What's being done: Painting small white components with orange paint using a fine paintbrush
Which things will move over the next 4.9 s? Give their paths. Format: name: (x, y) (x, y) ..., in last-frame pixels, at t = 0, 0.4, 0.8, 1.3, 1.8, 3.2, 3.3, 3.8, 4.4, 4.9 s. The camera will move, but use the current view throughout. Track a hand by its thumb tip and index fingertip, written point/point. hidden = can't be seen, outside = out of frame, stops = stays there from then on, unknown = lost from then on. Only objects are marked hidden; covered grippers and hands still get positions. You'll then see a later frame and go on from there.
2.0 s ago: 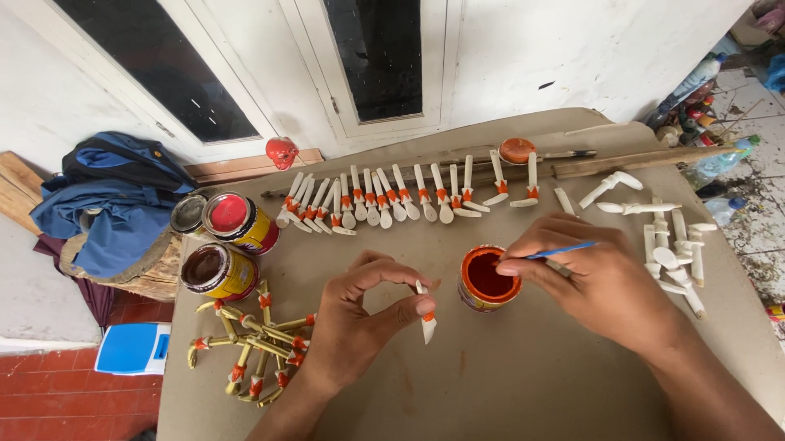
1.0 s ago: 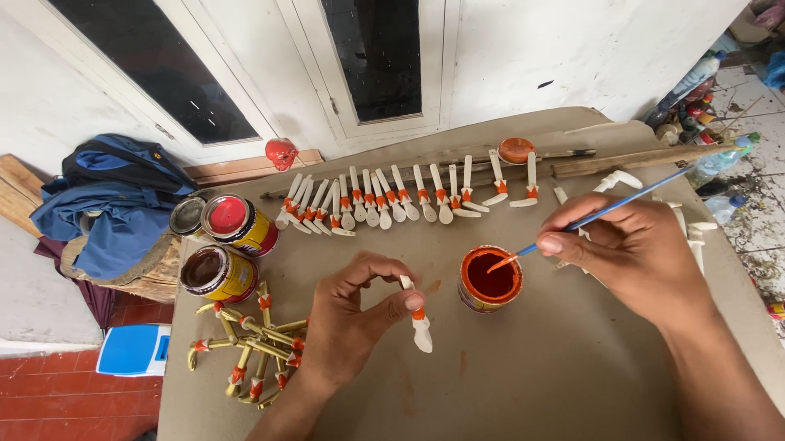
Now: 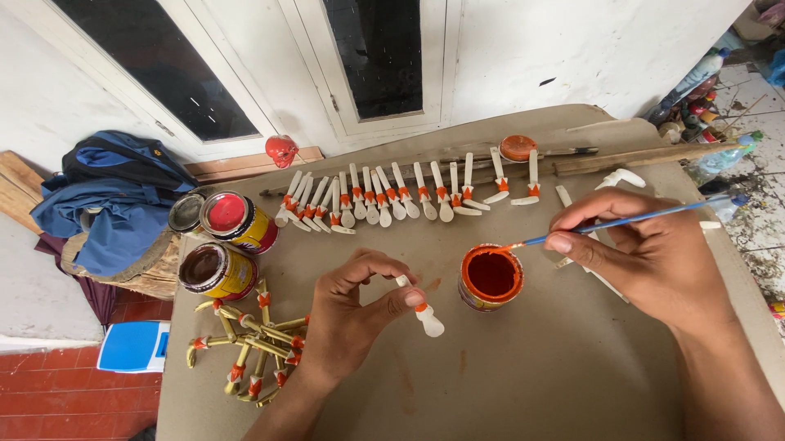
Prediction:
blue fine paintbrush: (611, 224) (593, 271) (572, 329) (553, 342) (552, 341) (576, 340) (584, 337) (573, 339) (581, 338) (588, 336)
left hand: (423, 295)/(410, 283) (423, 293)/(407, 292) (430, 301)/(401, 298) (435, 305)/(399, 299) (433, 305)/(401, 298) (426, 301)/(416, 292) (424, 299)/(416, 291) (426, 298)/(423, 286) (419, 295)/(429, 273) (411, 289)/(434, 267)
right hand: (552, 237)/(555, 233) (543, 286)/(556, 279) (493, 343)/(513, 328) (474, 345)/(513, 338) (472, 340)/(508, 337) (492, 339)/(525, 338) (499, 336)/(533, 335) (489, 336)/(522, 335) (495, 335)/(534, 330) (499, 329)/(540, 328)

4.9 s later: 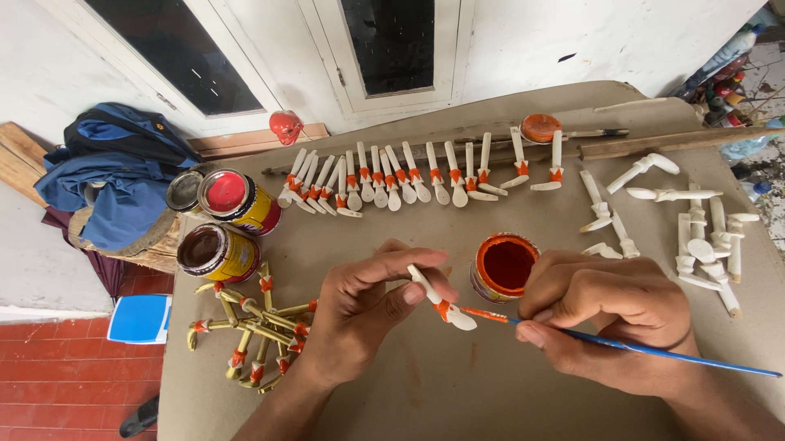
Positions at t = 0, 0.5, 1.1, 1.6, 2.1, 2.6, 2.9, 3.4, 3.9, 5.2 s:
blue fine paintbrush: (622, 345) (611, 350) (609, 355) (606, 359) (605, 359) (609, 365) stops
small white leg-shaped component with orange band: (440, 304) (441, 307) (443, 310) (439, 315) (441, 316) stops
left hand: (422, 285)/(449, 261) (424, 291)/(450, 266) (424, 291)/(455, 262) (425, 291)/(452, 269) (427, 292)/(456, 273) (428, 292)/(456, 274) (428, 294)/(457, 276) (430, 296)/(457, 275) stops
right hand: (519, 332)/(566, 332) (512, 339)/(550, 340) (509, 343)/(546, 344) (506, 349)/(546, 347) (502, 346)/(547, 348) (507, 352)/(550, 352) stops

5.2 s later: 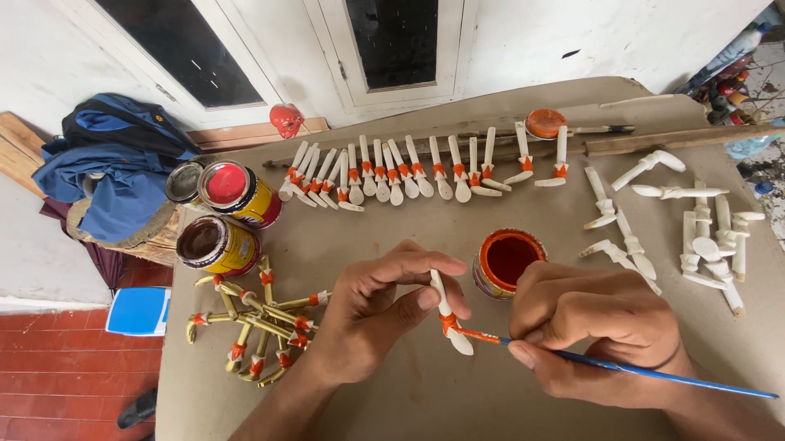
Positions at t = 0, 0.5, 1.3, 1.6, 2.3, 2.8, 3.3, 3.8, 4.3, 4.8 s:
blue fine paintbrush: (616, 365) (617, 367) (616, 367) (615, 369) (611, 370) (612, 373) (612, 371) (605, 376) (603, 373) (606, 382)
left hand: (440, 293)/(464, 271) (442, 293)/(465, 272) (445, 296)/(466, 274) (446, 297)/(467, 275) (451, 298)/(464, 278) (452, 299)/(463, 277) (451, 298)/(460, 279) (452, 298)/(450, 277) stops
right hand: (510, 349)/(557, 351) (511, 348)/(560, 352) (508, 348)/(553, 353) (508, 348)/(557, 355) (505, 351)/(545, 358) (505, 351)/(553, 358) (505, 348)/(548, 356) (496, 350)/(542, 360) (497, 347)/(548, 356) (498, 351)/(549, 360)

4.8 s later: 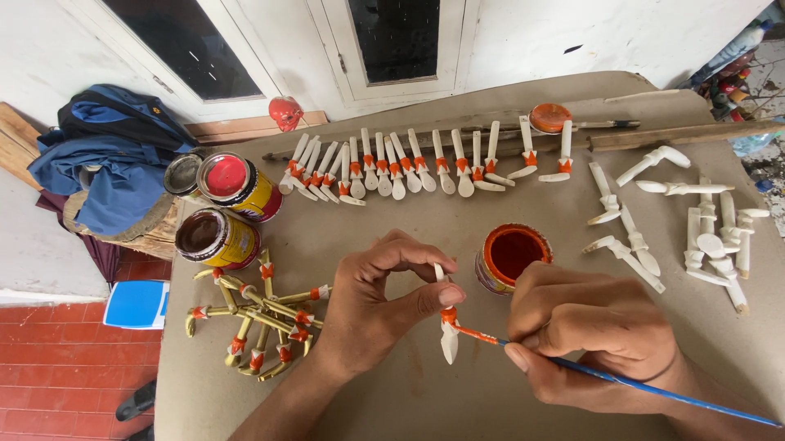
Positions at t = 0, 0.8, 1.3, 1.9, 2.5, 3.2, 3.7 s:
right hand: (505, 347)/(558, 356) (506, 344)/(553, 354) (513, 341)/(563, 353) (507, 333)/(570, 350) (514, 328)/(581, 349) (506, 339)/(573, 359) (507, 340)/(578, 357)

